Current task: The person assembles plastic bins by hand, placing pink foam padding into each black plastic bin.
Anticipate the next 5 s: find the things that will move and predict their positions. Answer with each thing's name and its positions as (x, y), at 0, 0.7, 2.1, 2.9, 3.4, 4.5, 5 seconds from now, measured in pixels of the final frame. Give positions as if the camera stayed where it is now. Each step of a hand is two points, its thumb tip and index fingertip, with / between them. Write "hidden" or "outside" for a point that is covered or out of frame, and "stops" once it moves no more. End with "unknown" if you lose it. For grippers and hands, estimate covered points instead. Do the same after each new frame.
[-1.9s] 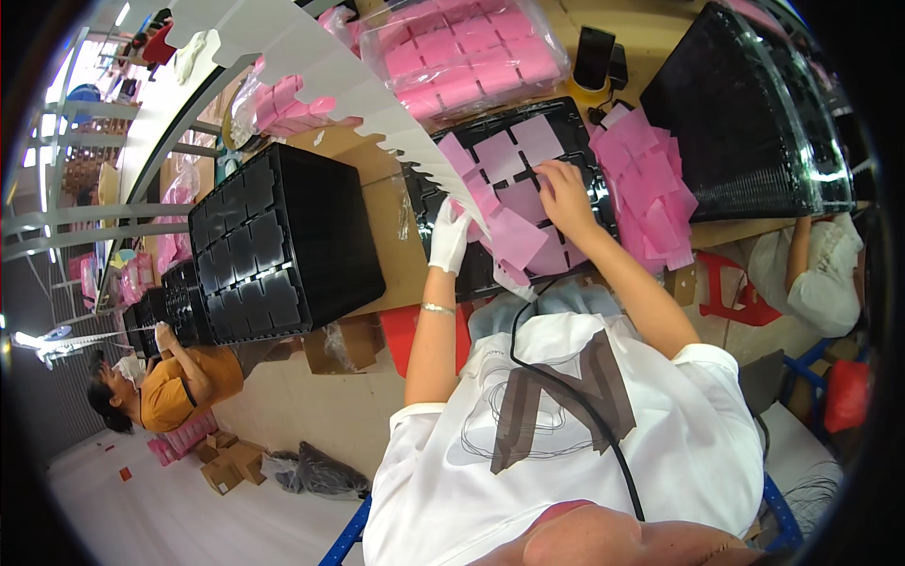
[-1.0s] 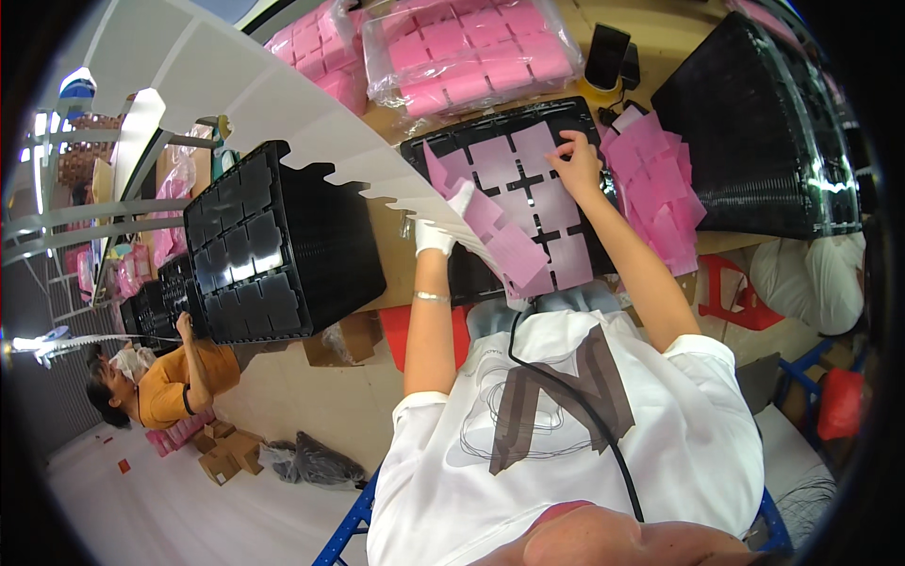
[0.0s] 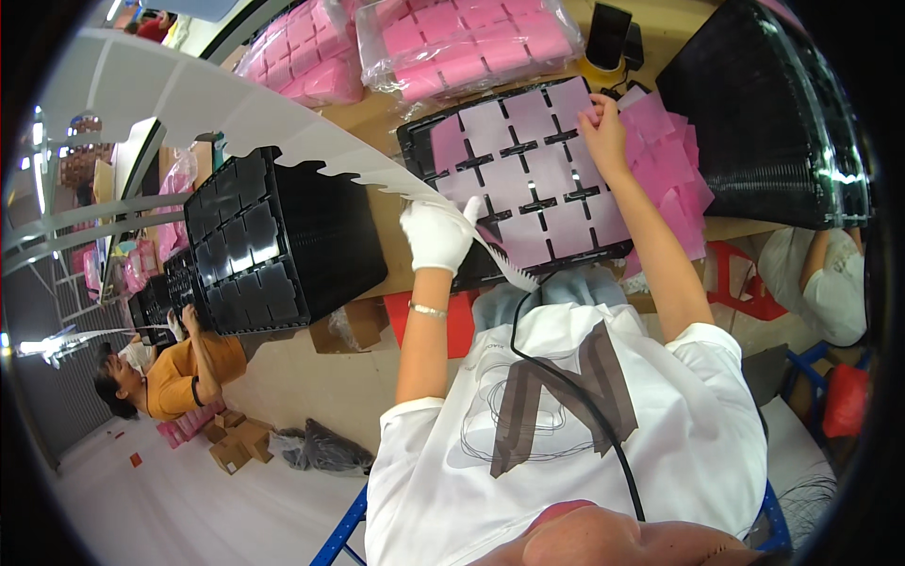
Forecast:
black plastic tray: (515, 181) (515, 181) (515, 181) (515, 181) (510, 185) (233, 256) (239, 246)
left hand: (472, 206)/(446, 220) (462, 265)/(436, 250) (460, 148)/(433, 127) (485, 283)/(466, 257) (453, 263)/(434, 260) (296, 281)/(283, 275) (526, 282)/(509, 251)
right hand: (580, 116)/(592, 99) (585, 168)/(591, 139) (560, 120)/(565, 95) (600, 254)/(605, 229) (604, 236)/(621, 205) (606, 213)/(612, 182) (543, 211)/(537, 191)

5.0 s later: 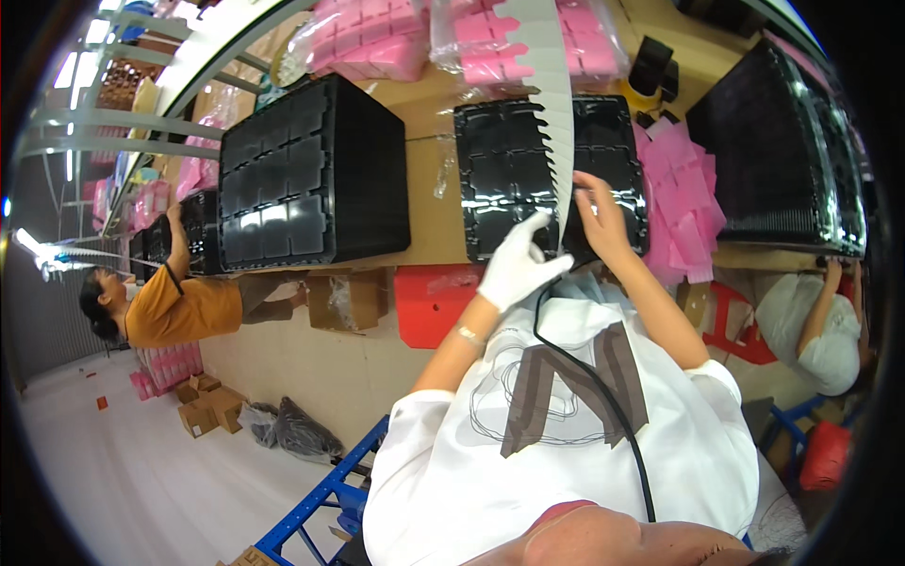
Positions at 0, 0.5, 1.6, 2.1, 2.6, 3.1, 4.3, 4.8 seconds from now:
white strip of adhesive tabs: (554, 99) (434, 130) (453, 144) (440, 147) (424, 112) (474, 83) (458, 66) (383, 69)
left hand: (557, 255)/(545, 225) (516, 238)/(513, 236) (476, 247)/(476, 248) (470, 243)/(469, 244) (461, 218)/(458, 218) (468, 217)/(468, 217) (489, 194)/(492, 193) (496, 197)/(499, 197)
right hand: (581, 196)/(577, 178) (527, 259)/(530, 257) (493, 232)/(497, 228) (493, 230)/(492, 225) (484, 167)/(485, 163) (486, 128)/(489, 122) (508, 204)/(509, 201) (607, 116)/(612, 114)

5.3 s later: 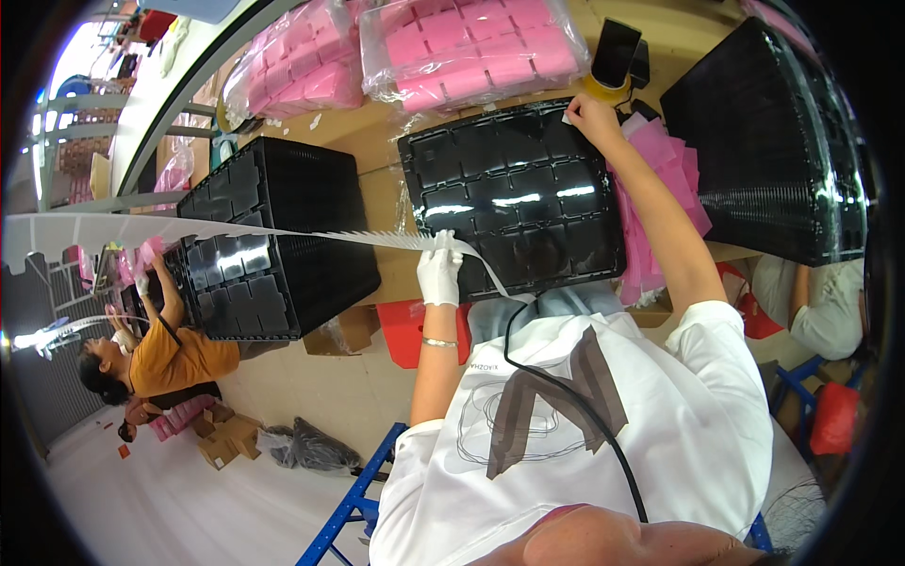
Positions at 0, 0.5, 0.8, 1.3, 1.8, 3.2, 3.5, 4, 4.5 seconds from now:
white strip of adhesive tabs: (290, 233) (329, 164) (387, 212) (332, 232) (381, 266) (307, 316) (258, 319) (225, 182) (294, 187)
left hand: (445, 240)/(444, 234) (466, 238)/(456, 227) (476, 240)/(475, 237) (481, 268)/(484, 262) (489, 269)/(490, 262) (474, 330)/(466, 333) (471, 329)/(464, 329) (458, 330)/(450, 323) (451, 203)/(454, 195)
right hand: (567, 113)/(573, 110) (555, 155)/(554, 157) (495, 249)/(496, 245) (600, 253)/(605, 249) (598, 244)/(604, 241) (556, 126)/(545, 122) (517, 71)/(504, 55) (513, 81)/(503, 62) (467, 19)/(467, 15)

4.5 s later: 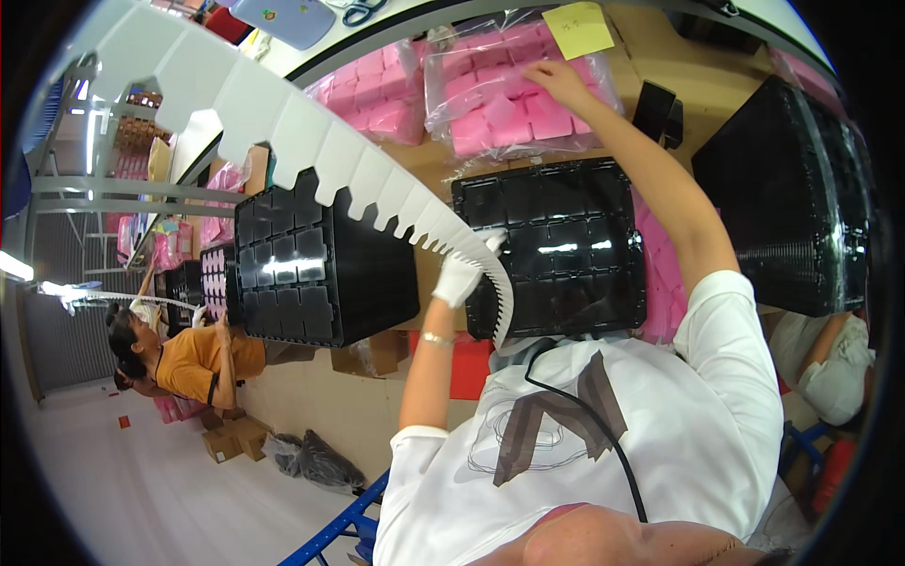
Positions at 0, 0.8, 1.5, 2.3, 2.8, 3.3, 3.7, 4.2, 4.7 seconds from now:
black plastic tray: (549, 248) (549, 248) (549, 248) (549, 248) (549, 248) (549, 248) (545, 254) (281, 315) (244, 299)
pink foam sheet: (512, 99) (538, 195) (550, 244) (551, 245) (551, 245) (551, 245) (554, 247) (283, 311) (239, 307)
left hand: (495, 246)/(498, 239) (479, 257)/(481, 242) (495, 304)/(472, 293) (501, 211)/(487, 188) (509, 337)/(505, 315) (493, 328)/(485, 306) (465, 304)/(455, 302) (269, 424)/(243, 418) (286, 361)/(271, 342)
right hand: (522, 77)/(522, 72) (606, 221)/(608, 210) (618, 284)/(631, 269) (598, 199)/(604, 175) (617, 328)/(619, 303) (621, 312)/(624, 293) (621, 298)/(641, 273) (646, 289)/(660, 260) (626, 280)/(631, 251)

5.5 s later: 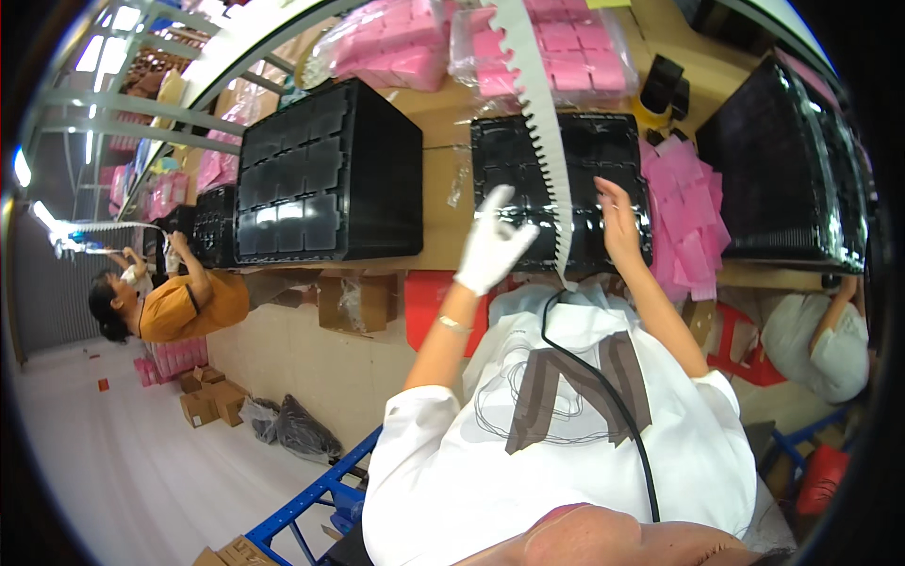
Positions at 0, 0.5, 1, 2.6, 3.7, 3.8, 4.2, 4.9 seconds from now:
white strip of adhesive tabs: (542, 120) (452, 161) (483, 173) (477, 181) (463, 193) (462, 191) (489, 183) (500, 148)
left hand: (527, 234)/(517, 211) (454, 221)/(487, 209) (499, 248)/(500, 246) (472, 253)/(472, 252) (475, 259)/(474, 258) (475, 258)/(474, 258) (498, 250)/(496, 246) (523, 244)/(521, 238)
right hand: (605, 200)/(600, 184) (534, 264)/(536, 261) (526, 267)/(529, 264) (509, 240)/(510, 231) (507, 256)/(511, 252) (506, 254)/(511, 250) (517, 261)/(521, 258) (636, 246)/(641, 243)

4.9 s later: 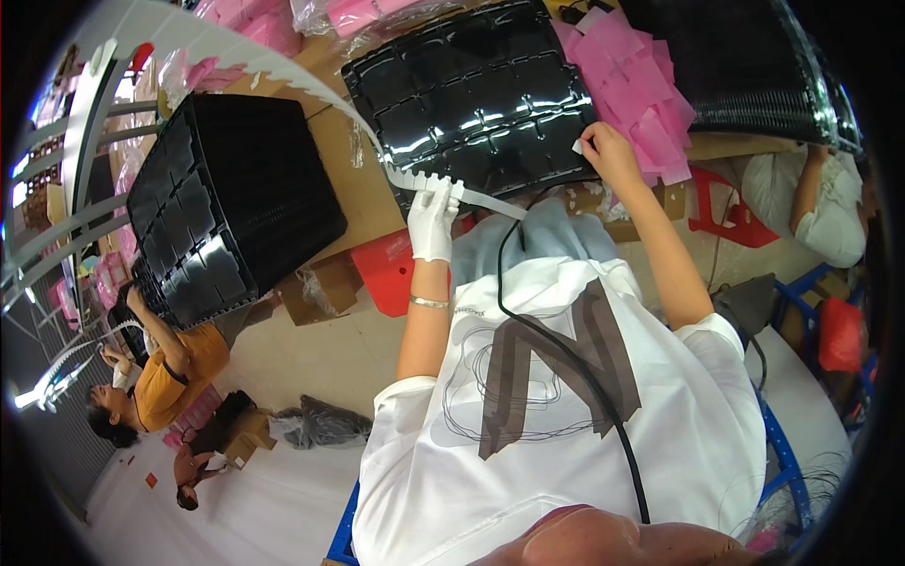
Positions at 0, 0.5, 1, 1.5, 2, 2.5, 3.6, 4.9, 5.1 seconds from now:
white strip of adhesive tabs: (346, 110) (351, 103) (343, 110) (322, 110) (305, 147) (297, 156) (305, 109) (255, 182) (256, 188)
left hand: (446, 186)/(442, 178) (445, 186)/(442, 180) (471, 178)/(466, 175) (441, 167)/(438, 164) (441, 165)/(438, 166) (440, 166)/(438, 166) (439, 160)/(429, 151) (375, 170)/(380, 177) (374, 171)/(381, 178)
right hand: (582, 143)/(588, 139) (581, 146)/(587, 143) (513, 167)/(509, 160) (514, 45)/(517, 41) (517, 19)/(522, 15) (518, 25)/(522, 22) (472, 126)/(465, 125) (377, 76)/(379, 70) (378, 76)/(381, 70)

